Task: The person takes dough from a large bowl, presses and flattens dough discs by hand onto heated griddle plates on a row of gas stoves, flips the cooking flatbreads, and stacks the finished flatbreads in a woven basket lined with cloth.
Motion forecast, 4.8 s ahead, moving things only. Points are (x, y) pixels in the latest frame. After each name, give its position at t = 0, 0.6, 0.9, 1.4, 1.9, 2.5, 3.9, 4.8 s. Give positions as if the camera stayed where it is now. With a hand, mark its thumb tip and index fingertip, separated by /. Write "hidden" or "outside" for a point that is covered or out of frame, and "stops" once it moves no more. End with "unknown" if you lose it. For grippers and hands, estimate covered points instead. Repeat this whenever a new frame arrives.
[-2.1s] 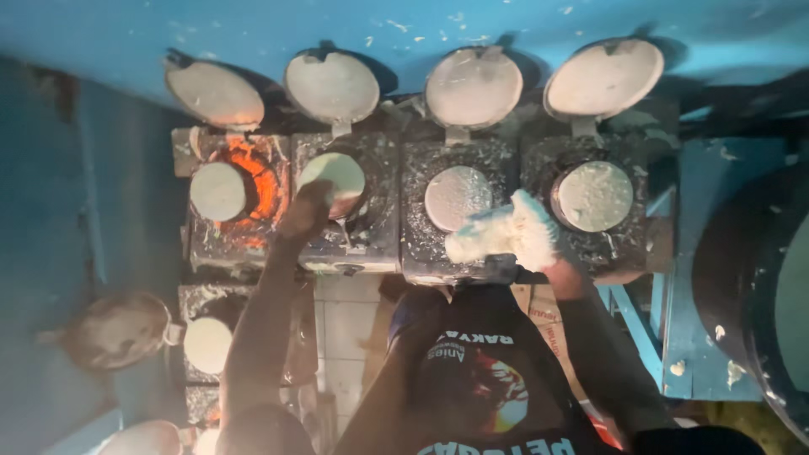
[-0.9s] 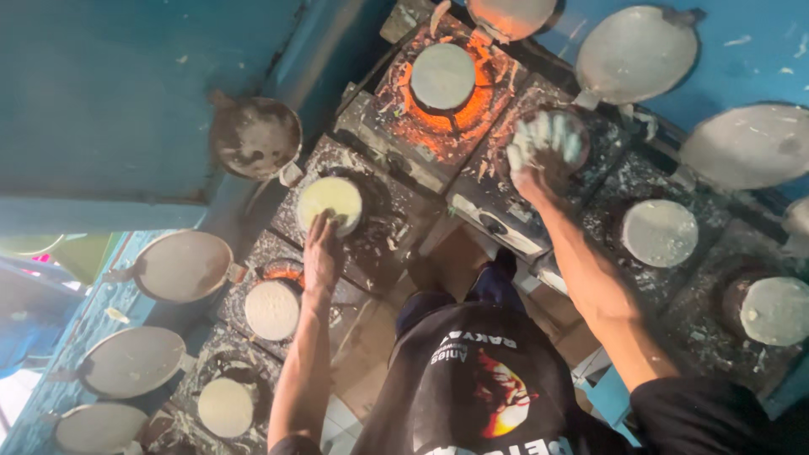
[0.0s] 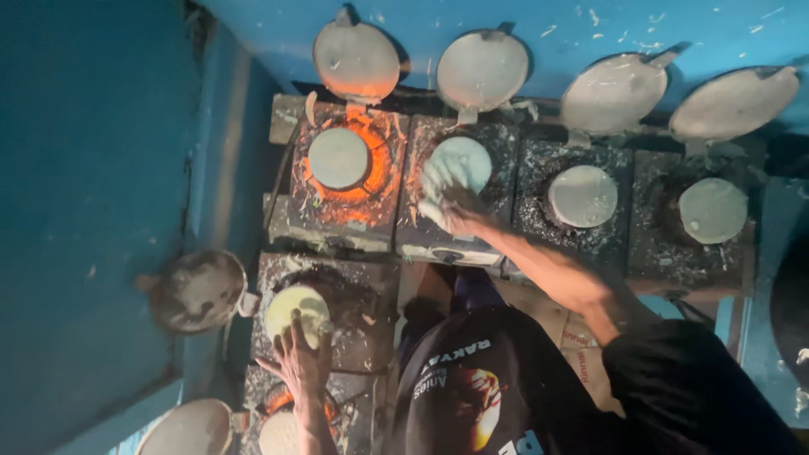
lump of sticky white dough: (442, 187) (465, 151) (460, 160) (532, 127) (480, 140) (319, 164) (332, 162) (352, 110)
thin round flatbread: (339, 158) (339, 158) (340, 148) (336, 165) (334, 163) (250, 285) (296, 329) (296, 329)
left hand: (329, 332)/(294, 312) (377, 171)/(340, 134) (355, 150)/(335, 106) (382, 180)/(342, 153) (367, 170)/(339, 148) (271, 298)/(258, 284) (336, 348)/(308, 336) (333, 347)/(310, 338)
right hand: (432, 201)/(433, 195) (449, 169)/(451, 162) (448, 178)/(447, 170) (512, 132)/(508, 133) (487, 126)/(471, 127) (308, 177)/(296, 168) (326, 178)/(327, 172) (334, 117)/(338, 119)

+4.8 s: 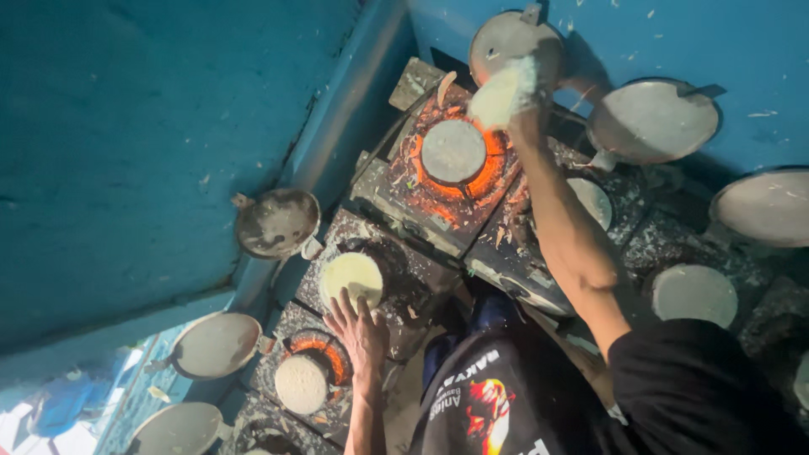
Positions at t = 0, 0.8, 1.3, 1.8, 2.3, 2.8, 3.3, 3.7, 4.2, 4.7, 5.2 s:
lump of sticky white dough: (503, 95) (459, 194) (340, 282) (360, 259) (356, 267) (353, 280) (376, 198) (379, 226) (401, 262) (449, 274) outside
stack of thin round flatbreads: (351, 282) (347, 275) (265, 378) (296, 382) stops
left hand: (378, 314)/(361, 296) (348, 283)/(339, 274) (291, 387)/(280, 377) (335, 400)/(306, 384) (334, 401)/(306, 390) (344, 399)/(315, 391) (343, 398)/(308, 387) (360, 358)/(332, 344) (397, 356)/(381, 330) (425, 368)/(414, 349) outside
right hand: (483, 96)/(482, 98) (449, 170)/(429, 187) (331, 294)/(318, 283) (360, 282)/(367, 272) (348, 273)/(349, 260) (340, 279)/(334, 264) (367, 203)/(371, 188) (364, 228)/(367, 212) (391, 252)/(396, 236) (448, 268)/(441, 250) outside

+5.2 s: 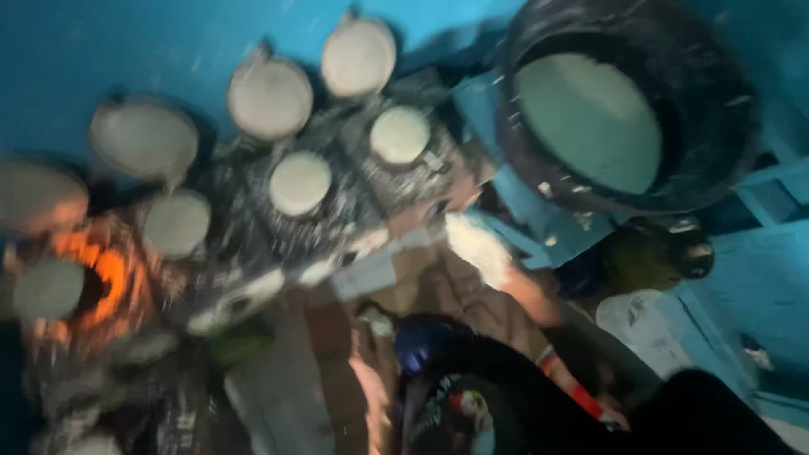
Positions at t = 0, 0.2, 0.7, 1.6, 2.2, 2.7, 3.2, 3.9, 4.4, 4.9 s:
lump of sticky white dough: (477, 246) (687, 189) (598, 124) (579, 185) (803, 0) (623, 125) (504, 210) (260, 385) outside outside
left hand: (377, 319)/(369, 301) (489, 252)/(485, 230) (566, 142)/(569, 128) (562, 146)/(562, 127) (556, 151)/(555, 142) (553, 153)/(552, 145) (417, 266)/(407, 247) outside outside outside
right hand: (460, 256)/(424, 237) (692, 214)/(639, 175) (579, 128)/(576, 116) (563, 188)/(552, 187) (760, 35)/(752, 21) (615, 115)/(625, 109) unknown

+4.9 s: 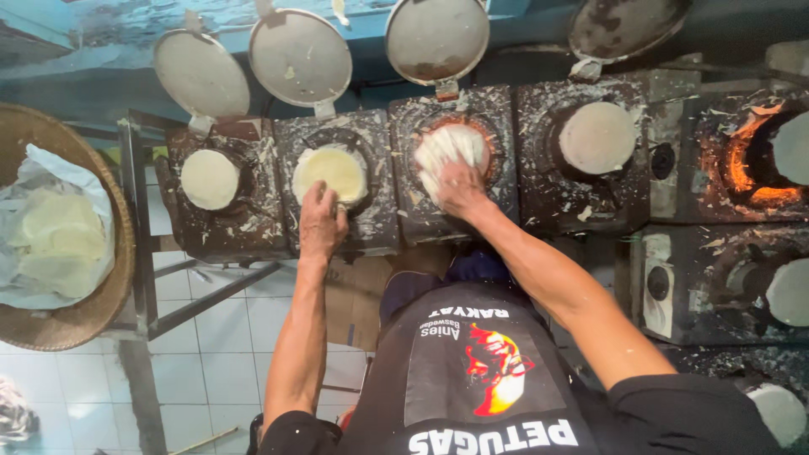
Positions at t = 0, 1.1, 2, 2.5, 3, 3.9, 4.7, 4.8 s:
lump of sticky white dough: (449, 154) (476, 146) (499, 136) (470, 166) (323, 185) (343, 180) (415, 136) (417, 142)
stack of thin round flatbreads: (330, 176) (329, 175) (332, 180) (273, 158) (213, 178) stops
left hand: (340, 208)/(335, 192) (357, 192)/(340, 181) (372, 207)/(343, 187) (261, 164)/(250, 151) (231, 212)/(223, 194) (248, 214)/(232, 192) (236, 226)/(225, 198) (239, 229)/(225, 198)
right hand: (431, 165)/(431, 139) (455, 163)/(466, 144) (522, 103)/(502, 107) (481, 133)/(450, 130) (306, 195)/(303, 174) (319, 175)/(328, 161) (398, 128)/(413, 124) (409, 125)/(414, 129)

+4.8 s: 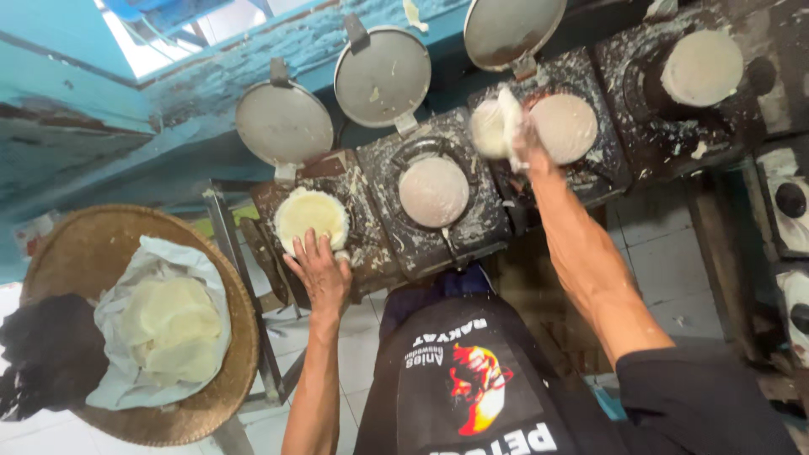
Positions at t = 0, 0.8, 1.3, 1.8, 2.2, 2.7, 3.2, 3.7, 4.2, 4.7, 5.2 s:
lump of sticky white dough: (499, 126) (416, 255) (386, 256) (373, 264) (363, 246) (344, 207) (329, 213) (311, 221) (342, 178) (423, 199) outside
stack of thin round flatbreads: (311, 222) (239, 247) (111, 379) (176, 329) (176, 329) (176, 329) (176, 329) (176, 329) (176, 329) (176, 329) hidden
left hand: (343, 262)/(324, 236) (220, 268)/(220, 250) (76, 389)/(82, 372) (148, 376)/(140, 366) (189, 352)/(166, 353) (243, 348)/(223, 335) (337, 291)/(321, 262) (343, 290)/(326, 262) (346, 286)/(323, 265) (390, 317)/(394, 301) (507, 357)/(516, 348)
right hand: (492, 111)/(489, 116) (435, 205)/(393, 224) (388, 221)/(360, 232) (366, 230)/(345, 240) (351, 220)/(336, 218) (332, 226)/(339, 213) (308, 231)/(310, 218) (311, 216)/(305, 194) (319, 188)/(311, 168) (438, 165)/(415, 154) outside/(712, 433)

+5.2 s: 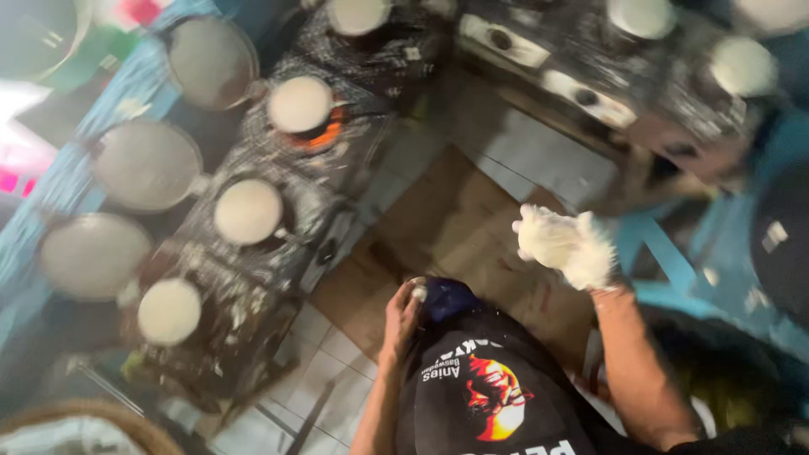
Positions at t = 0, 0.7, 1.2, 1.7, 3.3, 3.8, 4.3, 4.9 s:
lump of sticky white dough: (564, 245) outside (791, 241) (798, 250) outside outside (702, 305) (667, 256)
left hand: (421, 295)/(425, 282) outside outside outside (676, 115)/(723, 88) (716, 98)/(742, 80) (725, 98)/(732, 87) (696, 115)/(704, 107)
right hand: (594, 206)/(548, 203) outside (794, 236)/(797, 233) (799, 242)/(800, 243) outside outside (722, 312)/(712, 301) (698, 244)/(675, 240)

